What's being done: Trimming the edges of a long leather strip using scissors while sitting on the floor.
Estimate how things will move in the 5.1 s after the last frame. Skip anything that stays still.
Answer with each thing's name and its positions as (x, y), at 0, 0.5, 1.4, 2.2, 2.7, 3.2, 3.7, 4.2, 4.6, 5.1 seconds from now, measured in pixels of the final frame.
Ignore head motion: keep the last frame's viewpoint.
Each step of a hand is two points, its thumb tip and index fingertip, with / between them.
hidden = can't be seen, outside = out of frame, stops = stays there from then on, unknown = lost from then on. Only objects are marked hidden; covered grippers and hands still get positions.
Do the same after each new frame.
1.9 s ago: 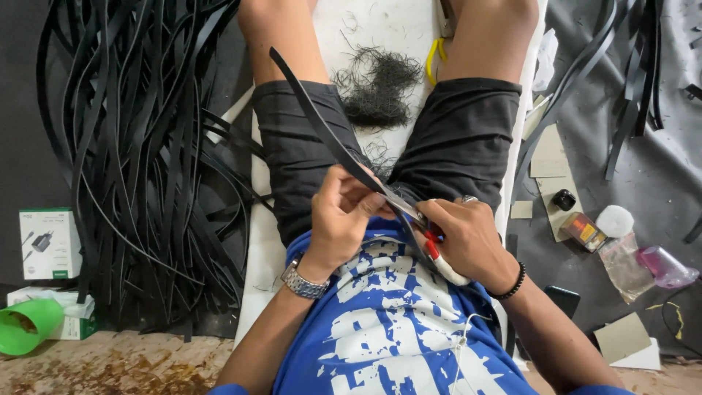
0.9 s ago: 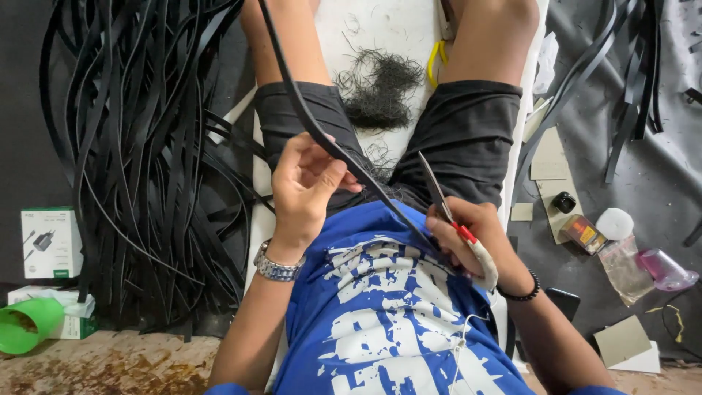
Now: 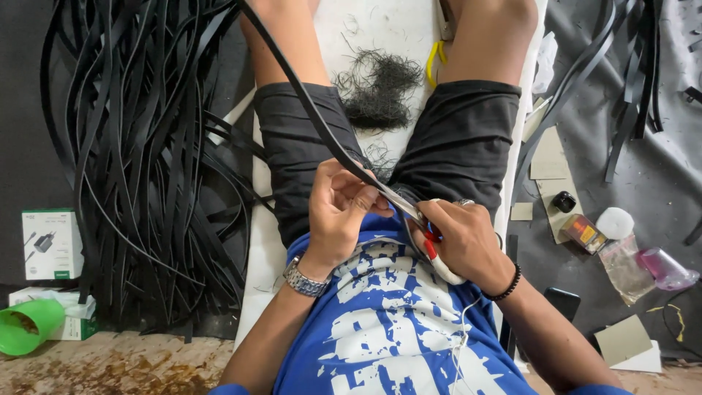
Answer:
red and white scissors: (423, 226) (422, 226) (427, 219) (432, 228) (422, 223) (428, 217) (442, 220) (420, 221) stops
long black leather strip: (346, 161) (349, 163) (365, 167) (353, 173) (375, 186) (385, 194) (380, 196) (400, 216) (406, 227) (415, 234)
left hand: (373, 186)/(359, 166) (375, 189)/(361, 169) (391, 203)/(381, 179) (338, 166)/(329, 150) (370, 188)/(363, 176) (380, 195)/(375, 185) (340, 165)/(339, 157) (363, 178)/(367, 178) (359, 179)/(362, 178) (372, 185)/(374, 184)

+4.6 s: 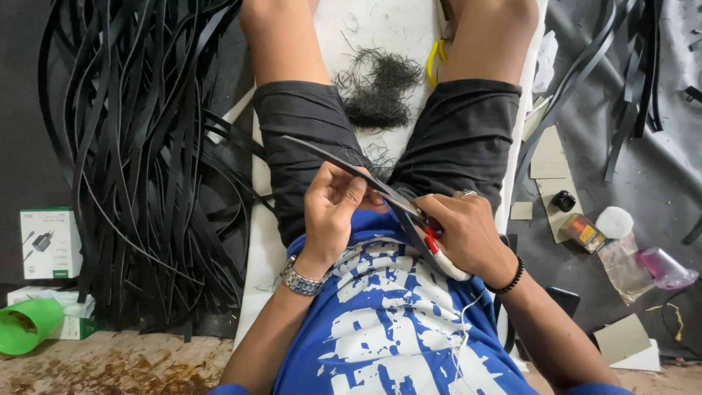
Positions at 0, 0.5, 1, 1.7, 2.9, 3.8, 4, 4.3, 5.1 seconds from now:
red and white scissors: (423, 223) (423, 223) (426, 220) (434, 214) (427, 219) (420, 220) (420, 218) (433, 194) (447, 188)
long black leather strip: (407, 227) (416, 234) (423, 243) (419, 238) (435, 272) (427, 276) (428, 277) (427, 269) (378, 171)
left hand: (360, 178)/(363, 177) (373, 184)/(375, 183) (382, 195)/(385, 197) (348, 169)/(351, 168) (382, 189)/(383, 185) (369, 183)/(373, 179) (371, 183)/(376, 179) (362, 174)/(366, 169) (228, 119)/(229, 110)
right hand: (412, 221)/(419, 216) (417, 213)/(424, 215) (421, 216)/(422, 212) (419, 210)/(424, 200) (406, 218)/(412, 221) (416, 214)/(421, 214) (415, 213)/(418, 211) (424, 198)/(433, 182) (492, 234)/(485, 200)

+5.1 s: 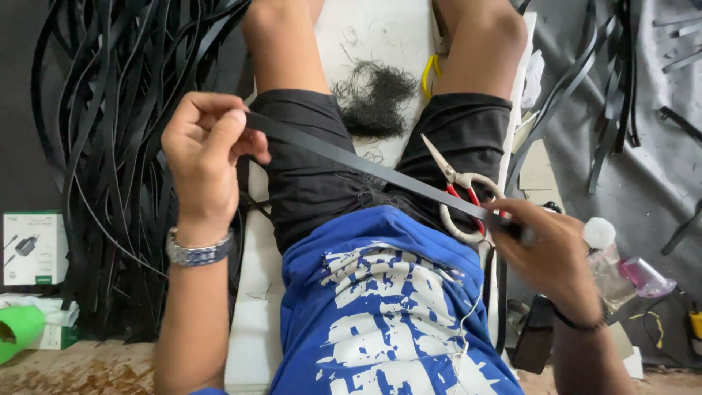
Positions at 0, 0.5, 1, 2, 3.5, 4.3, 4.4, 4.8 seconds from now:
red and white scissors: (457, 189) (457, 189) (457, 189) (441, 226) (436, 233) (437, 233) (437, 233) (452, 224)
long black leather strip: (384, 173) (492, 186) (360, 41) (321, 91) (328, 94) (333, 91) (334, 91) (349, 97)
left hand: (238, 118)/(239, 110) (250, 239)/(272, 237) (343, 139)/(346, 125) (381, 196)/(360, 158) (391, 212)/(368, 172) (398, 216)/(377, 179) (398, 217)/(378, 179) (404, 217)/(389, 177)

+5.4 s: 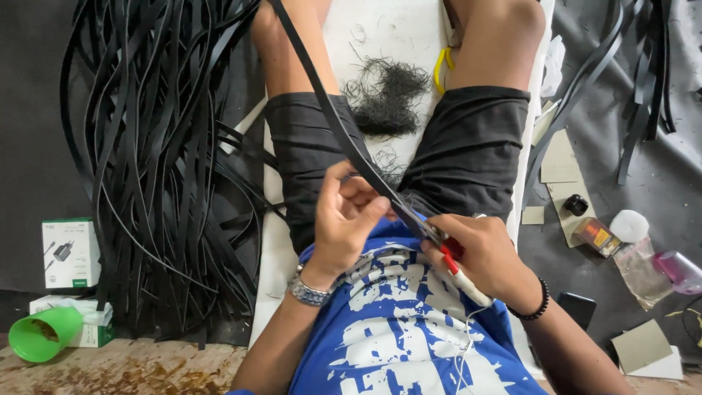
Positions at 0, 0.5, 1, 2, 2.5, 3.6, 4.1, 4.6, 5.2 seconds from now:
red and white scissors: (441, 245) (442, 243) (438, 243) (436, 236) (446, 233) (437, 238) (438, 235) (459, 220) (466, 207)
long black leather strip: (335, 121) (335, 130) (340, 130) (345, 131) (353, 130) (357, 143) (362, 143) (357, 132) (345, 100)
left hand: (386, 203)/(363, 167) (393, 210)/(371, 175) (398, 214)/(375, 179) (404, 222)/(384, 185) (384, 198)/(368, 163) (395, 208)/(375, 177) (403, 215)/(384, 177) (403, 209)/(382, 171) (392, 185)/(376, 143)
right hand: (429, 247)/(427, 232) (429, 241)/(429, 229) (427, 242)/(429, 232) (429, 233)/(429, 230) (427, 232)/(427, 232) (423, 240)/(427, 228) (430, 235)/(427, 228) (435, 222)/(432, 228) (447, 214)/(446, 220)

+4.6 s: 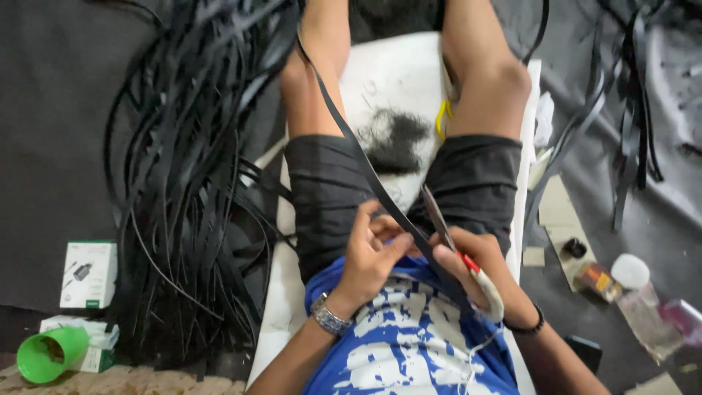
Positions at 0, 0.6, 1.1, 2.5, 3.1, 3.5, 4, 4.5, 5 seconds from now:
red and white scissors: (457, 251) (464, 240) (448, 266) (435, 246) (459, 250) (462, 279) (444, 266) stops
long black leather strip: (365, 167) (356, 139) (359, 159) (354, 172) (373, 173) (371, 190) stops
left hand: (405, 239)/(386, 203) (396, 216)/(382, 178) (396, 227)/(377, 192) (397, 226)/(375, 194) (390, 206)/(383, 188) (393, 219)/(385, 204) (399, 229)/(392, 213) (403, 236)/(395, 219) (386, 220)/(381, 201)
right hand: (435, 252)/(432, 258) (447, 246)/(446, 252) (438, 269)/(438, 252) (432, 243)/(437, 244) (445, 255)/(444, 251) (451, 278)/(452, 262) (433, 266)/(438, 262) (436, 260)/(435, 257) (425, 265)/(431, 268)

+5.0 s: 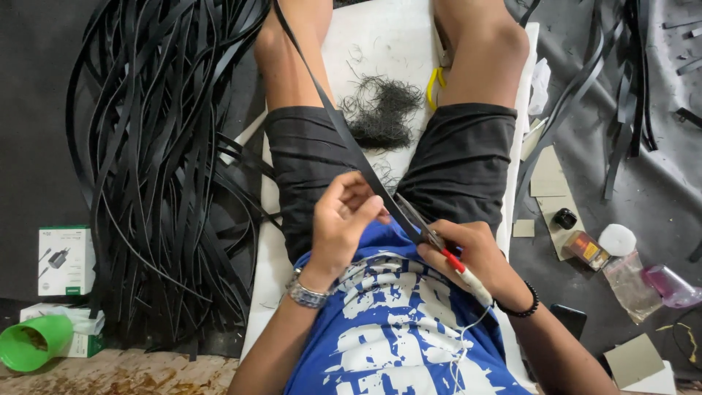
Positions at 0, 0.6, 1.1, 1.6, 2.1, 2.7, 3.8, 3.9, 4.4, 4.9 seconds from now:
red and white scissors: (441, 247) (433, 246) (432, 245) (430, 240) (432, 241) (427, 240) (424, 238) (424, 237) (431, 241) (431, 241)
left hand: (378, 201)/(373, 181) (389, 209)/(380, 191) (388, 210)/(378, 191) (393, 217)/(384, 193) (381, 206)/(373, 183) (388, 207)/(374, 189) (388, 212)/(373, 196) (388, 213)/(373, 195) (382, 206)/(371, 182) (385, 208)/(374, 191)
right hand: (420, 248)/(426, 251) (421, 248)/(426, 238) (425, 244)/(429, 243) (419, 239)/(425, 235) (413, 240)/(417, 241) (419, 239)/(424, 231) (416, 237)/(424, 232) (415, 235)/(424, 232) (414, 240)/(416, 240) (420, 240)/(424, 228)

